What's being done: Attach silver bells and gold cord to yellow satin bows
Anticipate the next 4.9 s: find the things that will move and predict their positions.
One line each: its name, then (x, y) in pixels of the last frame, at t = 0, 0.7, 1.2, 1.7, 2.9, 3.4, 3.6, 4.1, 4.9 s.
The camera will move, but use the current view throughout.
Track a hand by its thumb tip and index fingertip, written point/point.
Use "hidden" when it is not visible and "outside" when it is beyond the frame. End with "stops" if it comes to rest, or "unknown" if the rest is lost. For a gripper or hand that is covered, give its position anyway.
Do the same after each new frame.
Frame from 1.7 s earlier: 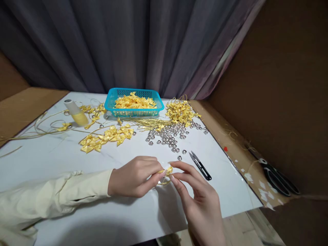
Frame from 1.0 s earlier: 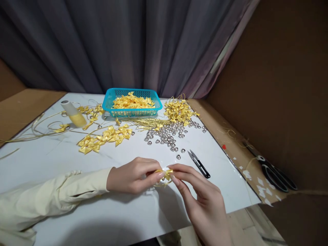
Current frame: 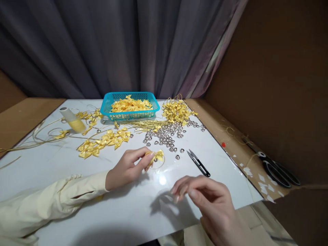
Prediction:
yellow satin bow with bell and gold cord: (156, 157) (157, 157) (158, 162) (158, 162) (158, 157) (154, 147) (153, 145) (151, 143) (156, 154)
thin sewing needle with thread: hidden (168, 168) (164, 169) (164, 169) (161, 172) (154, 169) (162, 164) (161, 168) (160, 166)
left hand: (152, 154)/(147, 169) (154, 153)/(149, 169) (156, 156)/(150, 171) (156, 157)/(150, 173) (155, 153)/(150, 169) (150, 145)/(149, 160) (149, 143)/(148, 159) (147, 143)/(147, 157) (154, 150)/(150, 168)
right hand: (187, 186)/(183, 198) (170, 174)/(163, 182) (168, 171)/(163, 183) (168, 169)/(163, 186) (163, 176)/(158, 188) (160, 181)/(153, 181) (167, 176)/(163, 173) (168, 178)/(161, 177) (164, 165)/(161, 170)

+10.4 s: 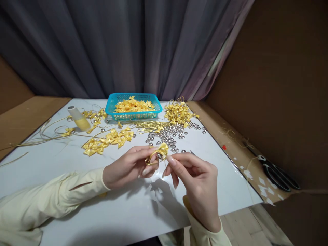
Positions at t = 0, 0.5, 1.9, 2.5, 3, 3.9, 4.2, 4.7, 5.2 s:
thin sewing needle with thread: (165, 159) (164, 158) (161, 157) (159, 157) (158, 156) (161, 161) (161, 163) (158, 161) (160, 160)
right hand: (169, 159)/(165, 165) (169, 158)/(166, 164) (166, 158)/(162, 171) (164, 158)/(159, 170) (164, 159)/(159, 167) (164, 160)/(162, 169) (164, 160)/(163, 171) (163, 159)/(160, 172) (167, 157)/(169, 150)

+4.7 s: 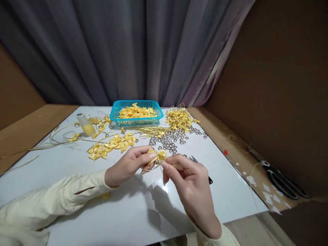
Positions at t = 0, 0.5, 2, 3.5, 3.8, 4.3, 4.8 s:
yellow satin bow with bell and gold cord: (158, 156) (159, 153) (159, 153) (158, 155) (159, 157) (157, 154) (157, 150)
left hand: (156, 153)/(147, 166) (158, 150)/(149, 164) (158, 148)/(150, 163) (157, 152)/(151, 164) (158, 154)/(150, 165) (158, 153)/(150, 161) (158, 149)/(151, 160)
right hand: (163, 161)/(161, 174) (167, 160)/(169, 154) (168, 161)/(162, 167) (167, 161)/(162, 168) (174, 165)/(164, 169) (175, 168)/(163, 168) (171, 159)/(160, 159)

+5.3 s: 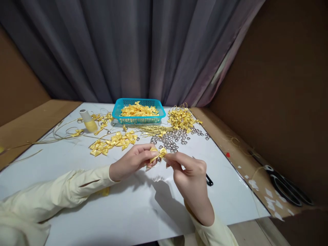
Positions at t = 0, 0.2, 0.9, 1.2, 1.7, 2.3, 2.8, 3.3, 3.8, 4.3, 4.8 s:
yellow satin bow with bell and gold cord: (159, 154) (159, 154) (160, 150) (161, 151) (160, 155) (158, 160) (159, 153) (160, 164) (161, 160) stops
left hand: (160, 152)/(151, 162) (160, 152)/(151, 161) (161, 149)/(155, 162) (160, 151)/(155, 164) (160, 155)/(153, 167) (162, 160)/(156, 170) (162, 151)/(155, 163) (164, 164)/(155, 174) (163, 161)/(156, 172) (164, 161)/(158, 172) (163, 160)/(160, 172)
right hand: (177, 163)/(163, 165) (180, 166)/(162, 164) (173, 159)/(175, 149) (170, 159)/(173, 152) (177, 153)/(178, 146) (157, 154)/(162, 165) (163, 142)/(164, 154) (194, 123)/(188, 135) (174, 138)/(171, 136) (163, 160)/(166, 167) (165, 163)/(165, 167)

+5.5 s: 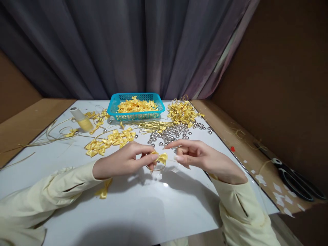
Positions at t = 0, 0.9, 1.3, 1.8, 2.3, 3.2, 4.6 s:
yellow satin bow with bell and gold cord: (159, 159) (160, 159) (160, 159) (161, 160) (159, 158) (159, 152) (161, 166)
left hand: (159, 157)/(154, 170) (158, 159)/(155, 170) (159, 158)/(156, 170) (158, 159)/(154, 170) (158, 155)/(155, 166) (158, 149)/(155, 163) (162, 162)/(157, 172)
right hand: (172, 158)/(164, 152) (161, 162)/(167, 158) (159, 158)/(165, 161) (162, 158)/(165, 161) (173, 143)/(166, 135) (170, 149)/(169, 158) (161, 163)/(164, 168)

